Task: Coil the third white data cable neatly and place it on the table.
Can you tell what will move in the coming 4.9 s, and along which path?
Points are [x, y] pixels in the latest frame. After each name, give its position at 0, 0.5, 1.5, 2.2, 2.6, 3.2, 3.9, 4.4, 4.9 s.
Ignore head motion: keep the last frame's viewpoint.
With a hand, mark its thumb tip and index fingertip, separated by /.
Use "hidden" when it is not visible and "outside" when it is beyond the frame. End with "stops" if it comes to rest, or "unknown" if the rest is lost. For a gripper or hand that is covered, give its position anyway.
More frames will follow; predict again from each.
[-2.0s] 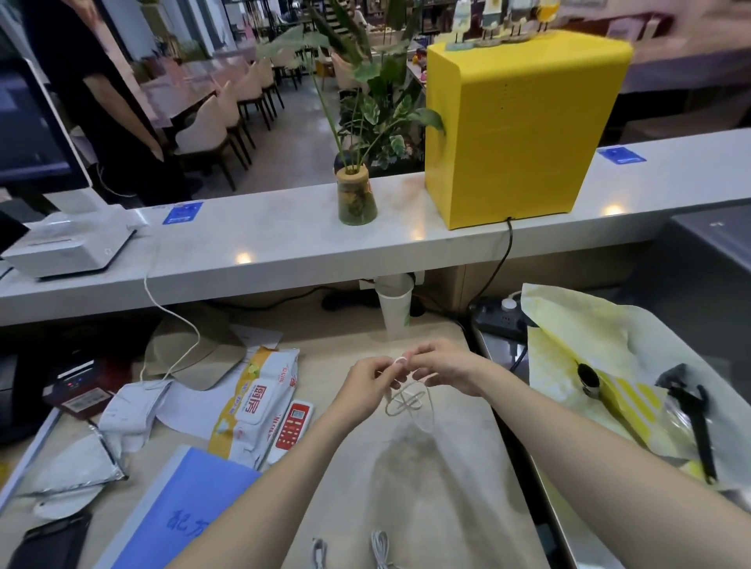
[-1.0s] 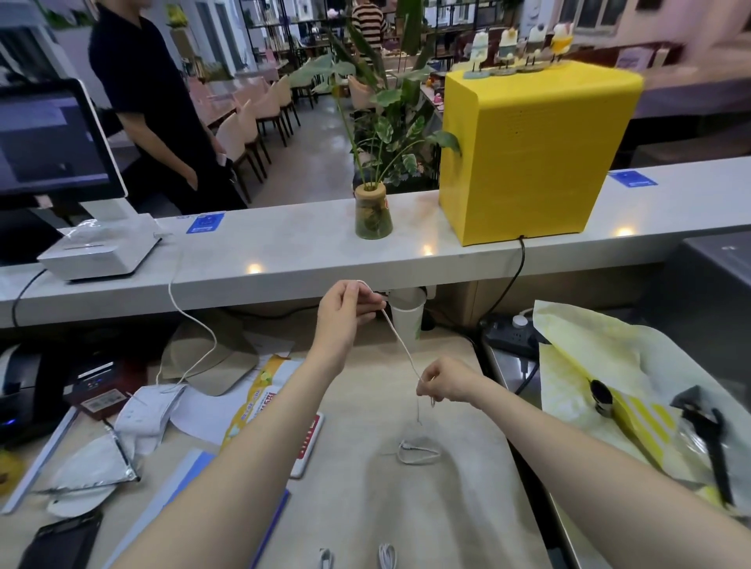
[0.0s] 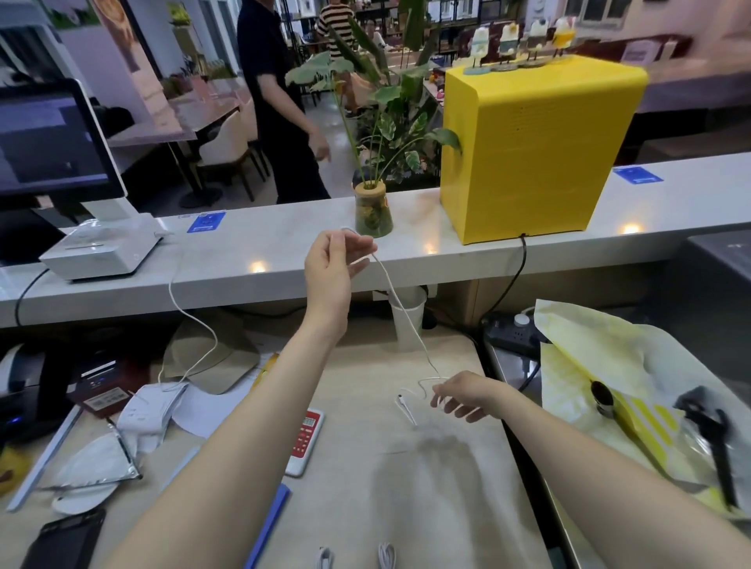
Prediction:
white data cable: [418, 350] [412, 360] [396, 387] [396, 386] [417, 393] [403, 385] [380, 379] [395, 405] [396, 410]
left hand: [336, 234]/[359, 238] [342, 248]/[362, 254] [379, 312]/[397, 322] [376, 333]/[385, 324] [376, 351]/[391, 366] [378, 343]/[398, 354] [370, 335]/[385, 341] [377, 352]/[387, 367] [376, 357]/[386, 376]
right hand: [435, 388]/[435, 407] [442, 377]/[452, 394] [396, 357]/[404, 329] [382, 384]/[380, 389] [389, 367]/[385, 360] [384, 347]/[391, 349] [386, 393]/[386, 399] [385, 362]/[385, 362] [386, 363]/[391, 358]

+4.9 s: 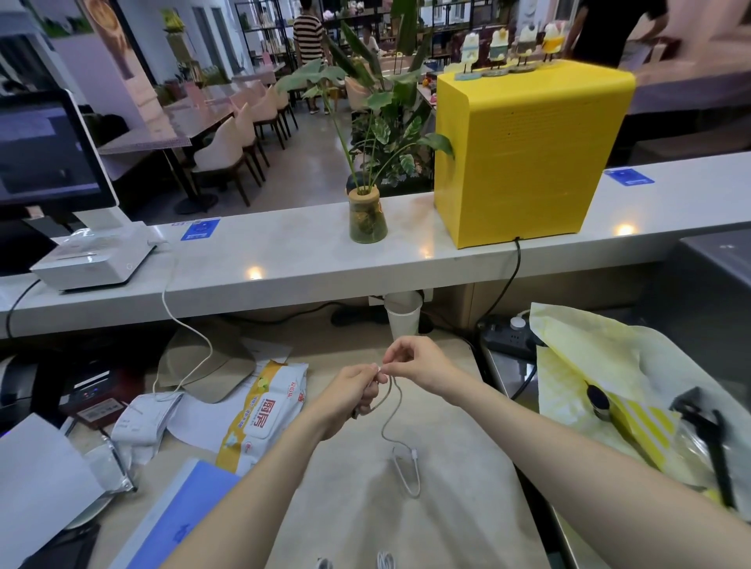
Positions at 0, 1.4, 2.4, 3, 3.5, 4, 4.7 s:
white data cable: [392, 417] [375, 380] [375, 376] [371, 374] [367, 381] [368, 387] [373, 381]
left hand: [372, 363]/[382, 383] [371, 356]/[378, 372] [367, 344]/[383, 356] [362, 339]/[376, 349] [360, 355]/[369, 371] [362, 358]/[377, 373] [364, 362]/[387, 378]
right hand: [381, 370]/[387, 364] [381, 375]/[382, 374] [386, 369]/[388, 377] [386, 407]/[376, 412] [375, 383]/[376, 387] [385, 366]/[374, 368] [392, 360]/[394, 362]

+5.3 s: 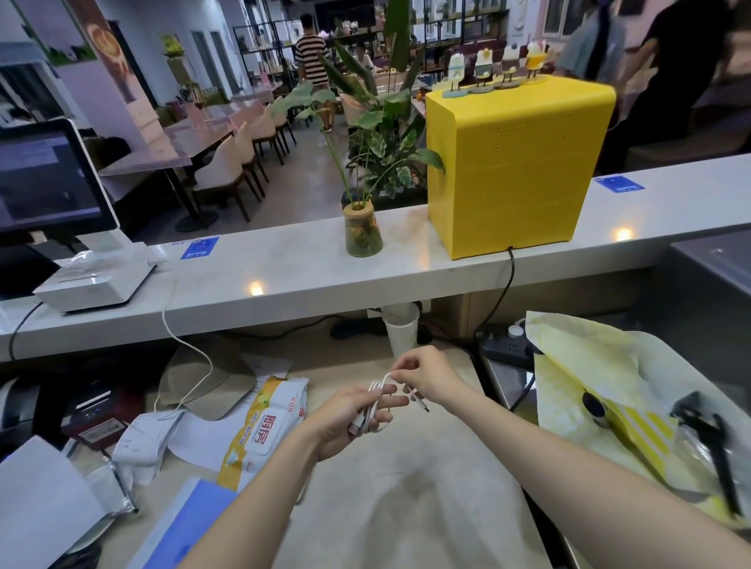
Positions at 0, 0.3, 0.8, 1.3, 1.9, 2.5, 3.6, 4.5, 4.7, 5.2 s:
white data cable: [372, 405] [373, 409] [366, 397] [374, 402] [378, 397] [373, 399] [392, 409] stops
left hand: [383, 390]/[395, 395] [381, 393]/[394, 398] [374, 384]/[385, 383] [377, 392]/[390, 390] [362, 372]/[368, 383] [360, 373]/[364, 386] [390, 390]/[396, 419] [398, 384]/[398, 427] [401, 381]/[389, 419] [385, 388]/[390, 427]
right hand: [395, 375]/[394, 377] [393, 368]/[395, 373] [405, 385]/[408, 389] [396, 387]/[401, 394] [381, 390]/[378, 396] [376, 394]/[364, 388] [389, 373]/[393, 400] [392, 382]/[410, 391] [396, 381]/[409, 389] [397, 387]/[400, 410]

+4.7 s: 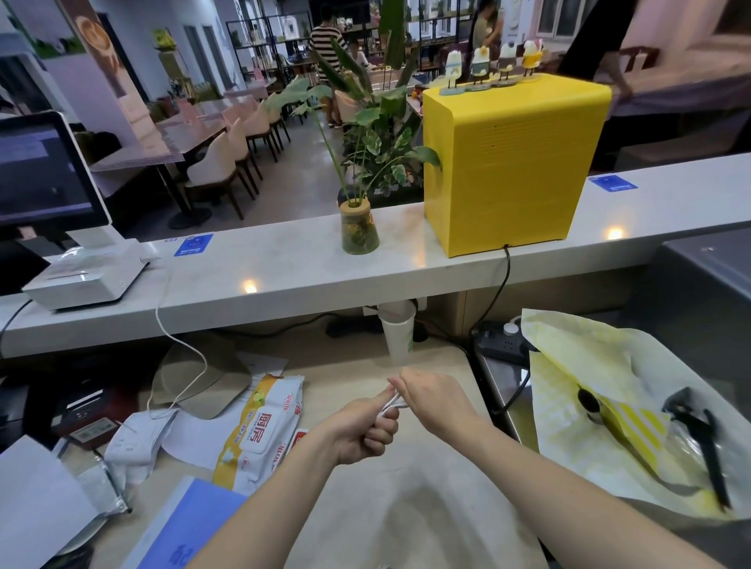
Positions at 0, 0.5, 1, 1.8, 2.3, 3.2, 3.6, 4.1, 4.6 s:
white data cable: [391, 405] [389, 407] [399, 415] [441, 482] [447, 501] [454, 500] [442, 477] [431, 457] [430, 456]
left hand: [398, 378]/[386, 416] [382, 386]/[387, 424] [374, 402]/[398, 433] [413, 462]/[416, 493] [421, 480]/[426, 512] [432, 497]/[451, 504] [419, 462]/[426, 482] [406, 443]/[408, 464] [406, 437]/[409, 461]
right hand: [393, 378]/[406, 386] [394, 385]/[397, 407] [411, 391]/[412, 414] [469, 475]/[467, 498] outside [465, 511]/[461, 509] [435, 492]/[431, 482] [419, 483]/[421, 476] [420, 464]/[417, 469]

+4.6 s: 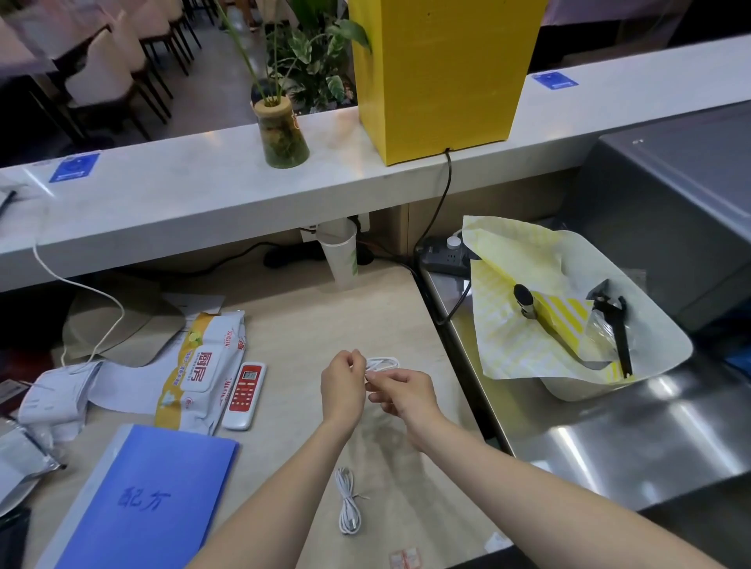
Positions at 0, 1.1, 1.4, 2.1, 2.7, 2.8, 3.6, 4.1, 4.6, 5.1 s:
white data cable: [378, 367] [381, 396] [379, 402] [373, 392] [374, 393] [373, 393] [364, 390] [362, 393] stops
left hand: [354, 353]/[357, 375] [371, 364]/[365, 398] [371, 370]/[364, 402] [374, 370]/[375, 383] [370, 372]/[387, 384] [370, 373]/[388, 383] [373, 383]/[371, 378] [371, 392]/[370, 385] [368, 391]/[368, 385] [371, 391]/[377, 392]

